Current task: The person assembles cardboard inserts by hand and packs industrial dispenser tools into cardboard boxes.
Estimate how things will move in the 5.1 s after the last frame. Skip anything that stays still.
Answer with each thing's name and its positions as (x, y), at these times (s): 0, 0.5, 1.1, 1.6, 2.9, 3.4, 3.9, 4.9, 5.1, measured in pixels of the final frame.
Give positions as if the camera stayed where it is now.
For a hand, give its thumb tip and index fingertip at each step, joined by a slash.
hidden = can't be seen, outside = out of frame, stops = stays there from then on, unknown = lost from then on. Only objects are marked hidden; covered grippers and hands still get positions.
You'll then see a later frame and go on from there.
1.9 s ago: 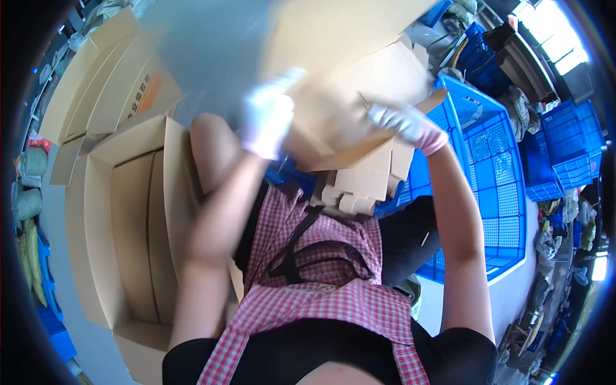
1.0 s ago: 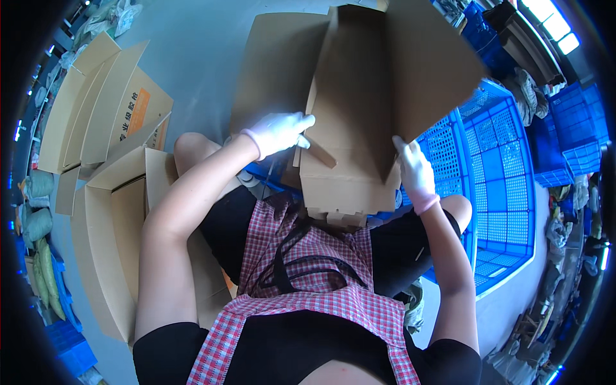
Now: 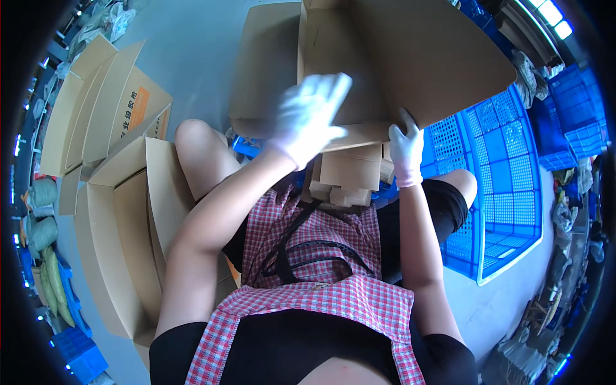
brown cardboard box with lid: (375, 67) (368, 73) (380, 75) (399, 66) (341, 48) (341, 48) (300, 48) (334, 48) (338, 46)
green caulking gun with yellow caps: hidden hidden (472, 144) (422, 163) (332, 85) (324, 86) (309, 73) (305, 73) (314, 75)
green caulking gun with yellow caps: hidden hidden (440, 136) (440, 136) hidden hidden hidden (470, 162) (505, 146)
left hand: (351, 126)/(347, 96) (331, 154)/(328, 138) (427, 119)/(415, 124) (399, 118)/(414, 117) (349, 95)/(350, 70) (331, 101)/(334, 70) (316, 87)/(327, 67) (343, 108)/(337, 75) (357, 100)/(359, 77)
right hand: (393, 126)/(399, 116) (391, 121)/(401, 111) (482, 117)/(476, 111) (421, 156)/(423, 163) (454, 69)/(437, 73) (424, 57)/(416, 68) (446, 94)/(441, 92) (479, 154)/(470, 154) (516, 146)/(503, 137)

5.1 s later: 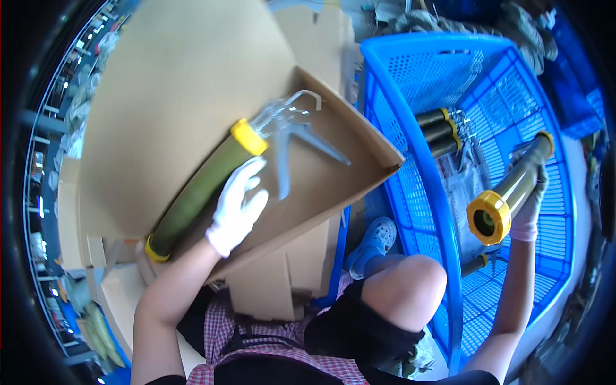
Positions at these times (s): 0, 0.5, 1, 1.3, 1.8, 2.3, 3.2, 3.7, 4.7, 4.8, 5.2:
brown cardboard box with lid: (212, 140) (166, 175) (166, 175) (166, 175) (166, 175) (166, 175) (207, 159) (200, 126) (193, 156) stops
green caulking gun with yellow caps: (212, 178) (195, 185) (206, 170) stops
green caulking gun with yellow caps: (520, 181) (280, 258) (234, 193) (231, 207) (231, 213) (246, 214) (221, 222) stops
black cone nozzle: hidden hidden hidden hidden hidden hidden hidden hidden outside (292, 360) (187, 304)
black cone nozzle: hidden hidden hidden hidden hidden hidden hidden hidden outside outside (242, 305)
left hand: (262, 196)/(259, 161) (213, 238)/(235, 225) (212, 233)/(220, 192) (209, 241)/(214, 204) (211, 242)/(215, 208) (298, 160)/(309, 152) (206, 201)/(210, 175) (183, 178)/(186, 159) outside/(365, 371) (312, 363)/(319, 362) (222, 304)/(136, 282)
right hand: (539, 169)/(519, 156) (261, 282)/(266, 213) (364, 146)/(341, 116) (384, 114)/(350, 124) (340, 130)/(326, 133) (267, 167)/(319, 132) (419, 352)/(414, 347) (384, 305)/(396, 308) outside outside (231, 294)/(226, 286)

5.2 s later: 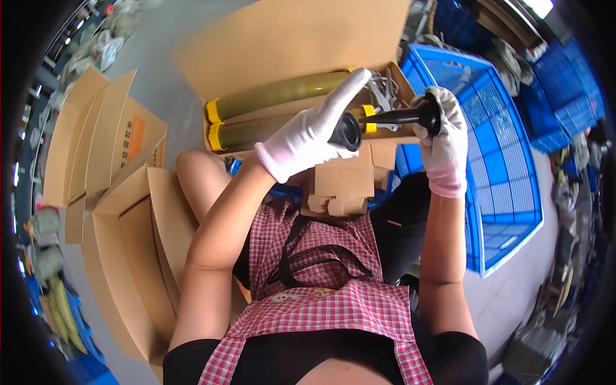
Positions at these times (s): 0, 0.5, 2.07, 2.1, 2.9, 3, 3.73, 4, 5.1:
brown cardboard box with lid: (298, 72) (298, 72) (301, 112) (297, 111) (322, 110) (310, 107) (136, 294) (140, 280) (137, 274)
brown cardboard box with lid: (345, 175) (345, 175) (345, 175) (345, 175) (345, 175) (345, 175) (345, 175) (345, 175) (303, 96)
black cone nozzle: (412, 116) (340, 101) hidden hidden hidden hidden hidden hidden hidden
left hand: (353, 153)/(366, 73) (336, 84)/(341, 64) (220, 167)/(209, 148) (221, 167)/(209, 150) (339, 78)/(338, 64) (344, 68)/(349, 50) (118, 277)/(123, 270) (133, 270)/(127, 267) (211, 172)/(208, 155)
right hand: (418, 99)/(412, 98) (332, 96)/(349, 98) (407, 136)/(405, 110) (397, 141)/(395, 111) (362, 135)/(361, 133) (373, 130)/(373, 130) (149, 256)/(123, 248) (160, 251)/(134, 251) (284, 147)/(282, 106)

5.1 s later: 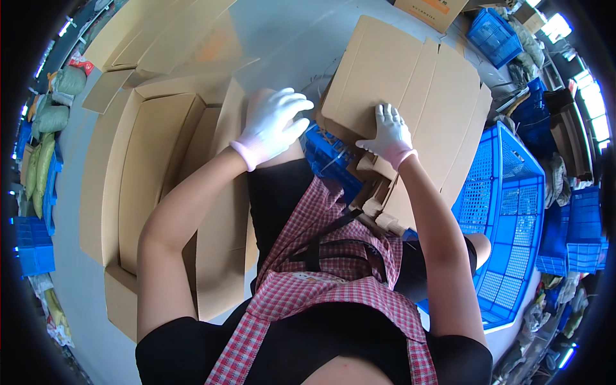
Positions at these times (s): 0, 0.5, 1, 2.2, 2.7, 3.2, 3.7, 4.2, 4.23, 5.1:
brown cardboard box with lid: (409, 111) (378, 101) (436, 110) (436, 136) (427, 125) (452, 108) (448, 130) (453, 139) (454, 140) (449, 128)
left hand: (301, 121)/(308, 105) (312, 72)/(323, 69) (394, 161)/(399, 136) (384, 193)/(398, 170) (372, 159)/(380, 131) (326, 49)/(340, 22) (382, 151)/(383, 137) (366, 162)/(376, 153) (365, 165)/(378, 156) (402, 177)/(411, 164)
right hand: (364, 140)/(383, 106) (396, 144)/(415, 123) (401, 161)/(406, 148) (423, 192)/(440, 175) (392, 187)/(392, 188) (515, 134)/(514, 133) (454, 184)/(456, 174) (439, 207)/(444, 184) (439, 202)/(445, 182) (440, 170)/(447, 165)

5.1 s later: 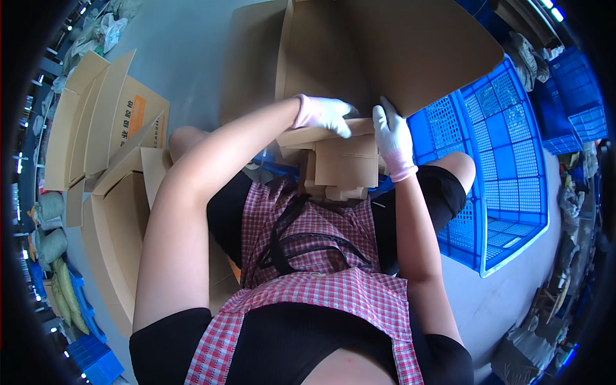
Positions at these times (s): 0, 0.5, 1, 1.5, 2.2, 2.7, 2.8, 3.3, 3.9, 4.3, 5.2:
brown cardboard box with lid: (371, 63) (345, 60) (391, 65) (373, 51) (349, 30) (349, 30) (349, 30) (349, 30) (336, 38) (348, 39) (323, 60)
green caulking gun with yellow caps: hidden (492, 118) (492, 118) (502, 102) (382, 17) (364, 53) (364, 57) (363, 53) (330, 63) (331, 55) (316, 61)
green caulking gun with yellow caps: hidden (490, 109) (490, 109) (490, 109) hidden hidden hidden hidden hidden hidden (434, 117)
left hand: (345, 138)/(354, 119) (395, 140)/(372, 145) (427, 90)/(417, 98) (429, 85)/(417, 98) (373, 44)/(373, 14) (325, 97)/(333, 58) (325, 97)/(333, 59) (327, 91)/(337, 53) (344, 74)/(345, 60) (341, 78)/(355, 72) (341, 95)/(355, 91)
right hand: (381, 111)/(390, 101) (420, 85)/(413, 73) (425, 144)/(436, 145) (481, 118)/(468, 117) (452, 71)/(439, 64) (438, 39)/(429, 47) (437, 40)/(429, 47) (445, 45)/(432, 44) (443, 96)/(442, 76) (446, 98)/(445, 77) (425, 112)/(423, 121)

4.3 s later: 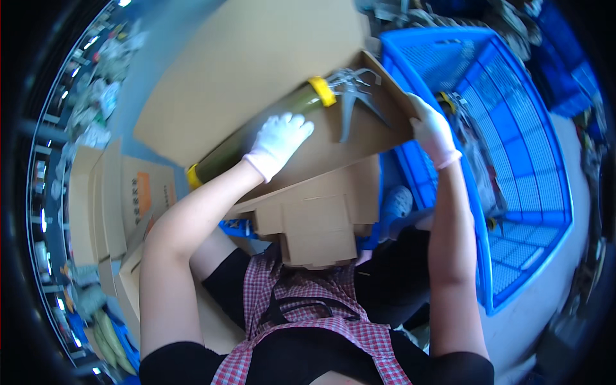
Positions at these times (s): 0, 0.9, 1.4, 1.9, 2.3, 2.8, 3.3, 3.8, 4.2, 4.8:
brown cardboard box with lid: (274, 101) (269, 121) (239, 114) (239, 114) (239, 114) (239, 114) (239, 114) (239, 114) (239, 125) (235, 95)
green caulking gun with yellow caps: (265, 125) (254, 136) (245, 134) stops
green caulking gun with yellow caps: hidden (421, 123) (477, 92) (314, 119) (273, 161) (276, 175) (282, 172) (288, 174) (272, 165) (272, 165)
left hand: (289, 139)/(301, 127) (288, 166)/(301, 156) (319, 143)/(320, 135) (339, 137)/(334, 115) (273, 183)/(267, 164) (315, 149)/(316, 130) (310, 137)/(314, 139) (314, 134)/(313, 132) (275, 172)/(269, 134) (229, 150)/(226, 129)
right hand: (412, 119)/(405, 93) (410, 120)/(411, 130) (496, 103)/(458, 82) (454, 77)/(414, 65) (392, 78)/(374, 93) (373, 78)/(369, 95) (326, 101)/(354, 99) (319, 113)/(354, 97) (346, 125)/(363, 93) (408, 275)/(416, 276)

